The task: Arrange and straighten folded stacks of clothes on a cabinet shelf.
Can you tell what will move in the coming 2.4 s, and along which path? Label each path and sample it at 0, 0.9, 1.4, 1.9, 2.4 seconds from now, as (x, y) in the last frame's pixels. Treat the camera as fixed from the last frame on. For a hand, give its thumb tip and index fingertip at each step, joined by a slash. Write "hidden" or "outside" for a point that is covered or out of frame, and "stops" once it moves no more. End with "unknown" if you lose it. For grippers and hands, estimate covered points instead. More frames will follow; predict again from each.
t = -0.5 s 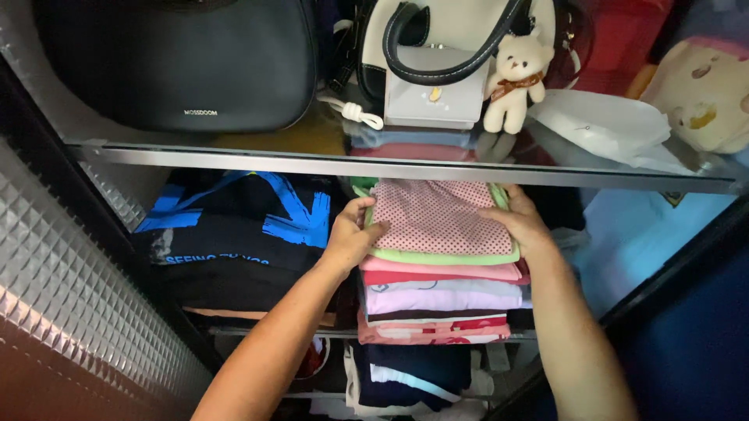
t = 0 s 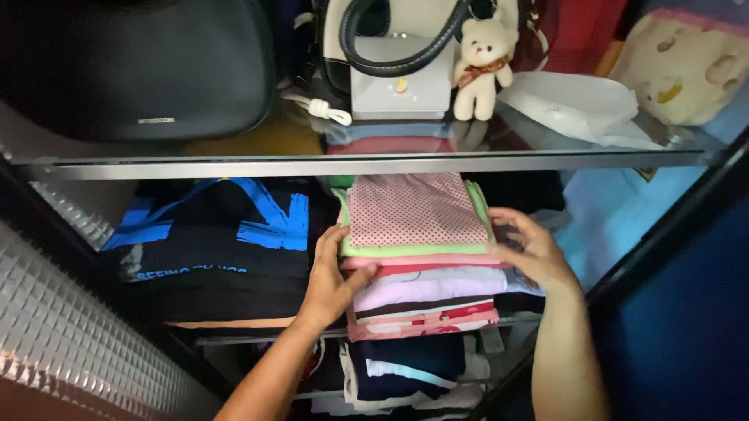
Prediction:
left hand: (371, 265)/(346, 228) (357, 270)/(343, 249) (354, 250)/(347, 250) (351, 305)/(341, 277) (336, 289)/(342, 272)
right hand: (491, 247)/(492, 214) (487, 261)/(496, 247) (501, 240)/(507, 230) (495, 279)/(511, 247) (499, 263)/(503, 252)

